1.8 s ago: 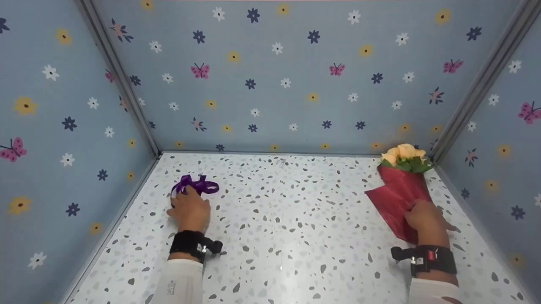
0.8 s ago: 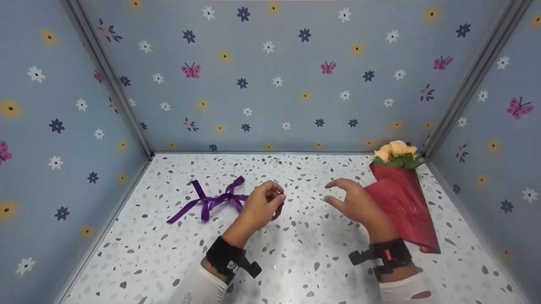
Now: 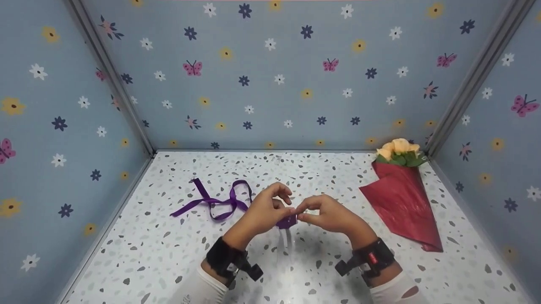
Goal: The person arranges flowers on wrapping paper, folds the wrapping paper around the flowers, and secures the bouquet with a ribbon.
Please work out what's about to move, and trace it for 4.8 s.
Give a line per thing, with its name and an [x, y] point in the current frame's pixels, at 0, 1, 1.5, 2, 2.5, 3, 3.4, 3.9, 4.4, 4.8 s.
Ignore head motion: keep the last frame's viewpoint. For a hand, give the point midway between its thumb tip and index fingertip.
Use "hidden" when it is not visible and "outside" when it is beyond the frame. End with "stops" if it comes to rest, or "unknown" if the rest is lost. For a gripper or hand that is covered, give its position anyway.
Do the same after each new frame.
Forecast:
purple ribbon: [233, 203] [241, 209] [243, 210] [282, 186] [299, 176] [292, 185] [284, 205] stops
left hand: [288, 200] [290, 202] [278, 195] [241, 177] [211, 171] [177, 180] [166, 197] [216, 200] [205, 199] [204, 199]
right hand: [289, 211] [293, 208] [298, 206] [332, 191] [389, 177] [399, 182] [367, 198] [358, 196] [361, 196] [422, 196]

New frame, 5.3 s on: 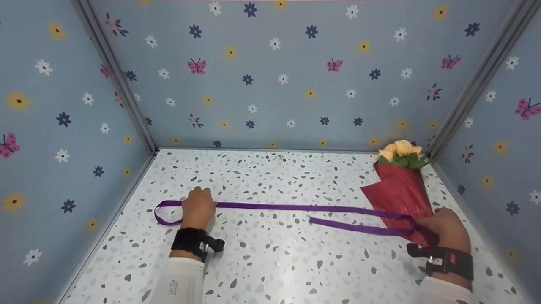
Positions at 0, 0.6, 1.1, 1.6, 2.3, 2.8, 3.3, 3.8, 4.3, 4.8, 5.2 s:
rose bouquet in red paper: [403, 191] [407, 189] [408, 188] [439, 159] [359, 141] [312, 152] [316, 152] [309, 155] [284, 159] [281, 160] [285, 174]
left hand: [207, 197] [206, 196] [206, 197] [222, 185] [284, 181] [282, 169] [279, 173] [286, 171] [279, 168] [275, 170] [277, 177]
right hand: [418, 212] [420, 213] [425, 207] [440, 185] [364, 161] [319, 172] [324, 169] [309, 176] [291, 186] [288, 201] [285, 213]

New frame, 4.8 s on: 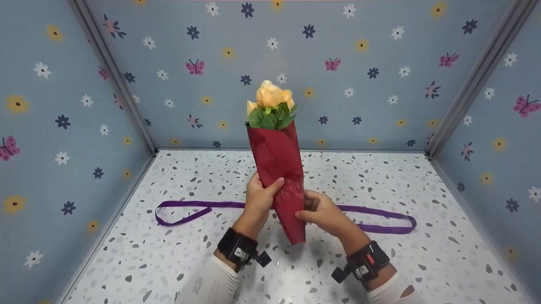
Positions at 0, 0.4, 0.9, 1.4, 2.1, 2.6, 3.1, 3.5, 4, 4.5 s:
rose bouquet in red paper: [280, 160] [284, 174] [291, 187] stops
left hand: [274, 170] [276, 177] [270, 187] [267, 190] [241, 195] [228, 202] [227, 201] [227, 202] [235, 178] [259, 169]
right hand: [287, 201] [284, 213] [284, 216] [285, 222] [313, 211] [340, 206] [339, 209] [340, 208] [334, 190] [327, 174]

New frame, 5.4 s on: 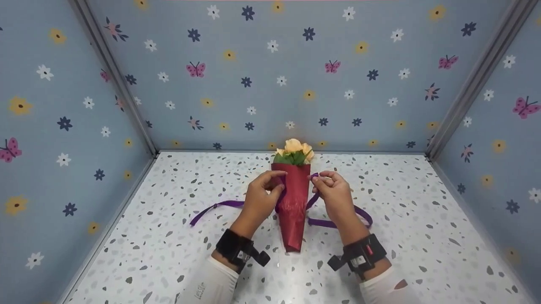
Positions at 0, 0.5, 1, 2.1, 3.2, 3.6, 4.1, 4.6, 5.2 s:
purple ribbon: [287, 204] [289, 200] [290, 197] [289, 203] [290, 203] [289, 204] [288, 197] [285, 193] [286, 190]
left hand: [278, 176] [287, 184] [281, 179] [284, 191] [285, 192] [284, 194] [266, 176] [251, 175] [258, 178]
right hand: [309, 173] [287, 186] [292, 185] [291, 188] [292, 194] [290, 193] [308, 175] [339, 160] [340, 158]

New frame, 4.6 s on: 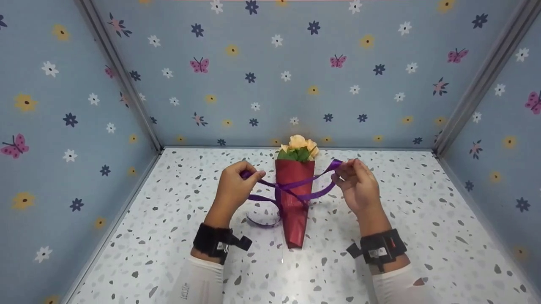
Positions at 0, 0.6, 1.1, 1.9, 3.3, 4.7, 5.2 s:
purple ribbon: [289, 190] [291, 186] [293, 189] [296, 205] [296, 206] [291, 205] [292, 205]
left hand: [255, 171] [262, 174] [236, 174] [219, 193] [212, 183] [237, 187] [256, 183]
right hand: [344, 156] [345, 155] [361, 159] [369, 183] [367, 191] [352, 215] [357, 200]

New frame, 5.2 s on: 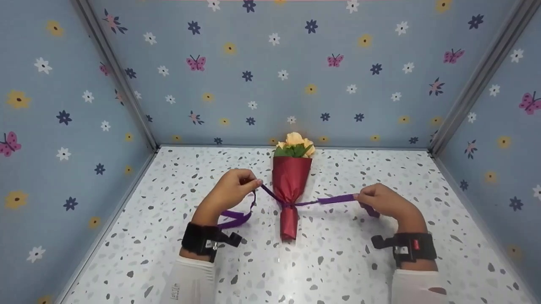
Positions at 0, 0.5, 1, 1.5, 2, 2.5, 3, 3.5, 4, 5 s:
purple ribbon: [288, 204] [294, 205] [300, 206] [281, 200] [287, 197] [287, 199] [284, 200] [283, 201] [282, 200] [283, 206]
left hand: [252, 182] [254, 176] [262, 179] [266, 182] [282, 191] [276, 181] [275, 175] [276, 181] [255, 189] [254, 218]
right hand: [353, 199] [351, 184] [332, 181] [277, 166] [275, 163] [268, 168] [280, 171] [282, 185] [288, 181] [291, 177]

